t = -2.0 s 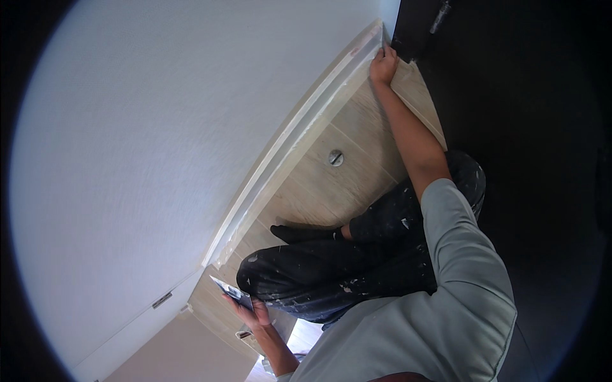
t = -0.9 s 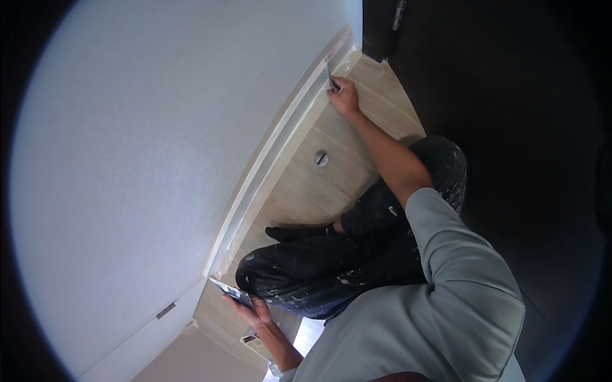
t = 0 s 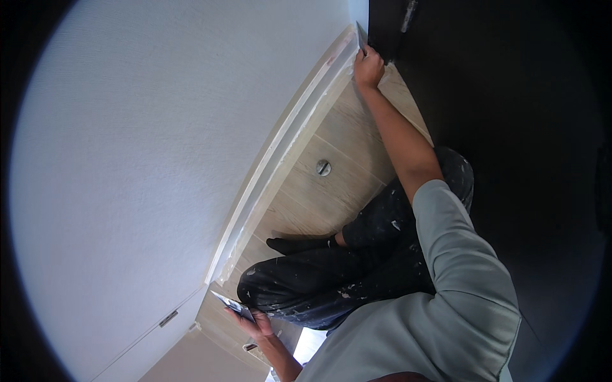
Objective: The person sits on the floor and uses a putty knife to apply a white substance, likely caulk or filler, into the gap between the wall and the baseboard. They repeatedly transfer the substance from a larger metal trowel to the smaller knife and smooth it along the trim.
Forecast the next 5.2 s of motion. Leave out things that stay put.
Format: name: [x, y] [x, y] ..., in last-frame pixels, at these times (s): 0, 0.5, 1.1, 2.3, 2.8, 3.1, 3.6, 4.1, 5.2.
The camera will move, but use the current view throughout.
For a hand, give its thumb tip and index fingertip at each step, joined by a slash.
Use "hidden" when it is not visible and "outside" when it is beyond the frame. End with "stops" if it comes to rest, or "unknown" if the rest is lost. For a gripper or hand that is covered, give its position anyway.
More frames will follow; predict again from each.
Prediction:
blue steel scraper plate: [234, 307] [235, 306] [234, 301] [262, 289] [261, 289] [260, 279] [244, 289] [278, 295] [286, 313]
gray metal putty scraper: [361, 39] [356, 42] [329, 81] [291, 270] [288, 325] [299, 305] [317, 260] [321, 262] [289, 315]
left hand: [226, 310]/[230, 301] [226, 310]/[229, 301] [225, 306]/[228, 297] [227, 298]/[240, 275] [229, 295]/[244, 276] [227, 286]/[242, 266] [221, 305]/[238, 278] [270, 307]/[289, 293] [253, 307]/[271, 291]
right hand: [361, 51]/[363, 43] [353, 52]/[357, 41] [326, 88]/[327, 79] [308, 280]/[278, 255] [300, 340]/[281, 311] [299, 313]/[286, 289] [328, 259]/[316, 232] [328, 260]/[316, 234] [316, 312]/[288, 336]

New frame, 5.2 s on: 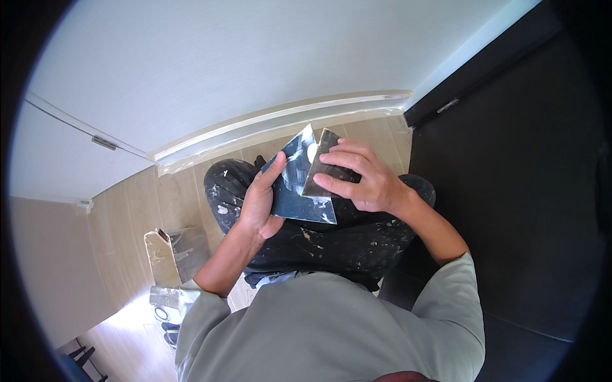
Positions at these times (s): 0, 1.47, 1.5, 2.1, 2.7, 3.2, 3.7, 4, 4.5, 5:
blue steel scraper plate: [296, 183] [280, 155] [279, 154] [200, 178] [193, 177] [190, 175] [229, 173] [295, 146] [300, 168] [320, 177]
gray metal putty scraper: [330, 166] [349, 178] [347, 176] [400, 106] [398, 104] [397, 102] [387, 97] [327, 136] [344, 109] [341, 126]
left hand: [280, 153]/[302, 155] [279, 162]/[286, 151] [279, 162]/[286, 150] [186, 170]/[195, 161] [182, 174]/[190, 165] [181, 175]/[190, 165] [211, 160]/[226, 153] [278, 125]/[301, 128] [275, 142]/[301, 137] [295, 154]/[315, 152]
right hand: [339, 186]/[318, 183] [356, 149]/[337, 151] [357, 147]/[338, 151] [406, 119]/[401, 103] [401, 117]/[394, 100] [401, 117]/[393, 99] [391, 115]/[384, 98] [339, 153]/[327, 141] [354, 133]/[337, 113] [341, 155]/[336, 141]

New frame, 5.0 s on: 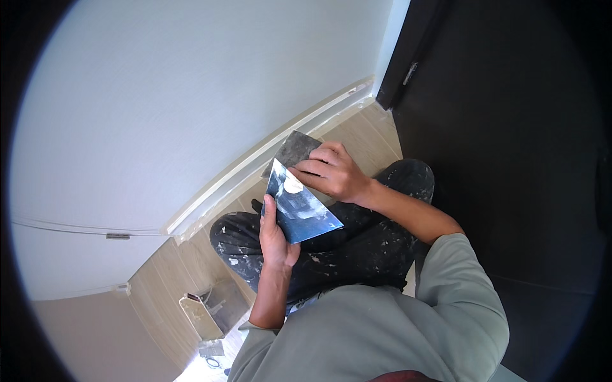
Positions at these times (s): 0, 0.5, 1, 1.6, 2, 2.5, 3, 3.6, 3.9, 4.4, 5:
blue steel scraper plate: [297, 207] [291, 204] [282, 178] [251, 187] [271, 193] [214, 216] [202, 245] stops
gray metal putty scraper: [296, 154] [299, 149] [316, 164] [311, 157] [310, 165] [374, 89] [366, 95] [368, 92] [367, 92] [361, 94] [360, 98]
left hand: [266, 198]/[285, 186] [256, 195]/[275, 181] [247, 184]/[267, 170] [245, 214]/[243, 186] [272, 215]/[265, 182] [196, 217]/[206, 206] [190, 245]/[197, 234] stops
right hand: [308, 180]/[297, 170] [320, 161]/[311, 147] [327, 177]/[316, 170] [337, 143]/[323, 151] [328, 150]/[317, 162] [383, 95]/[375, 83] [378, 105]/[368, 91] [377, 100]/[370, 87] [377, 98]/[369, 88] [373, 102]/[362, 89] [372, 106]/[361, 93]

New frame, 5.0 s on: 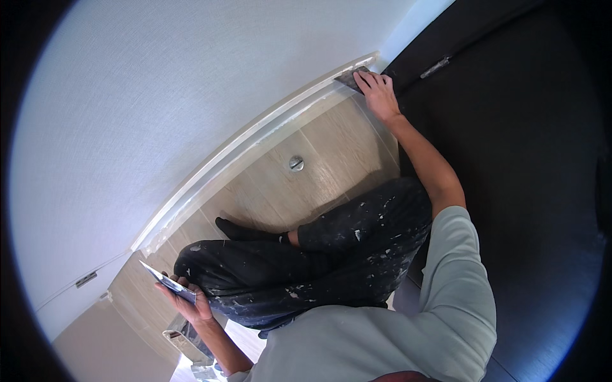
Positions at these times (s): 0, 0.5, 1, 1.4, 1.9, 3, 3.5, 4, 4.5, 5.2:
blue steel scraper plate: [171, 284] [170, 285] [172, 285] [211, 251] [243, 262] [184, 279] [184, 281] [183, 276] [239, 256] [208, 284]
gray metal putty scraper: [355, 79] [348, 80] [341, 84] [284, 136] [271, 237] [391, 70] [384, 76] [344, 80] [256, 254] [235, 269]
left hand: [159, 287]/[165, 272] [159, 287]/[164, 272] [159, 287]/[165, 273] [182, 245]/[199, 233] [200, 247]/[233, 233] [159, 269]/[178, 273] [159, 271]/[179, 275] [160, 266]/[177, 269] [207, 240]/[229, 229] [167, 281]/[190, 255]
right hand: [369, 91]/[357, 73] [362, 92]/[350, 74] [355, 96]/[343, 79] [311, 150]/[280, 134] [303, 246]/[259, 253] [384, 60]/[389, 56] [369, 64]/[377, 61] [339, 82]/[346, 78] [294, 263]/[251, 267] [276, 272]/[230, 285]

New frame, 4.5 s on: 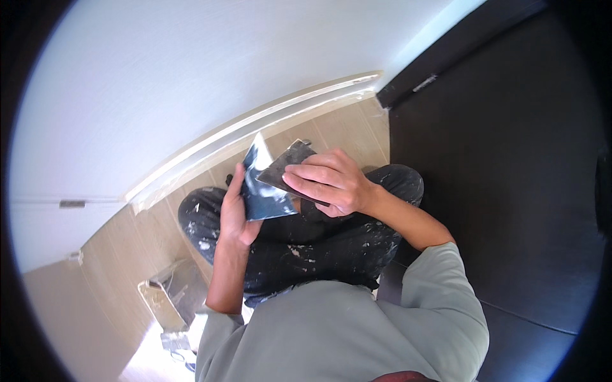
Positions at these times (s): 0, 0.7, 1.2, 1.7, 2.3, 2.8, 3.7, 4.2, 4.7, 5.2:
blue steel scraper plate: [262, 189] [239, 191] [234, 179] [233, 187] [234, 192] [235, 191] [234, 190] [234, 190] [234, 187] [260, 170]
gray metal putty scraper: [292, 170] [295, 149] [313, 134] [390, 99] [392, 91] [391, 91] [393, 91] [389, 90] [363, 89] [284, 179]
left hand: [237, 166]/[260, 162] [208, 167]/[224, 167] [208, 162]/[226, 162] [213, 167]/[229, 167] [213, 171]/[229, 173] [213, 170]/[229, 173] [213, 170]/[229, 172] [212, 171]/[229, 173] [213, 168]/[230, 170] [244, 159]/[265, 160]
right hand: [317, 191]/[291, 173] [324, 162]/[288, 159] [345, 136]/[316, 128] [391, 94]/[387, 95] [389, 83]/[395, 82] [388, 83]/[394, 83] [389, 82]/[395, 81] [384, 82]/[390, 82] [361, 90]/[367, 90] [310, 200]/[284, 191]

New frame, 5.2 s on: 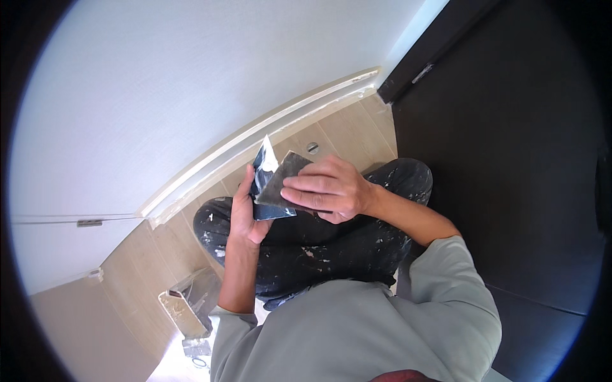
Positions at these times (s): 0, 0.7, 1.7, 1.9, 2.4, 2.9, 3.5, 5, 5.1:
blue steel scraper plate: [266, 177] [262, 164] [270, 159] [246, 159] [301, 174] [294, 191] [277, 200] [193, 236] [192, 235]
gray metal putty scraper: [288, 182] [344, 148] [318, 188] [356, 152] [336, 151] [379, 144] [322, 142] [364, 87] [364, 86]
left hand: [249, 168]/[270, 166] [225, 167]/[245, 148] [226, 153]/[251, 143] [206, 166]/[229, 149] [290, 169]/[297, 172] [260, 172]/[282, 172] [249, 179]/[268, 174] [176, 229]/[183, 221] [176, 228]/[183, 221]
right hand: [316, 200]/[288, 194] [359, 178]/[362, 132] [331, 185]/[327, 159] [375, 160]/[367, 150] [355, 153]/[348, 147] [395, 164]/[382, 134] [338, 157]/[314, 159] [365, 92]/[365, 84] [363, 92]/[365, 83]

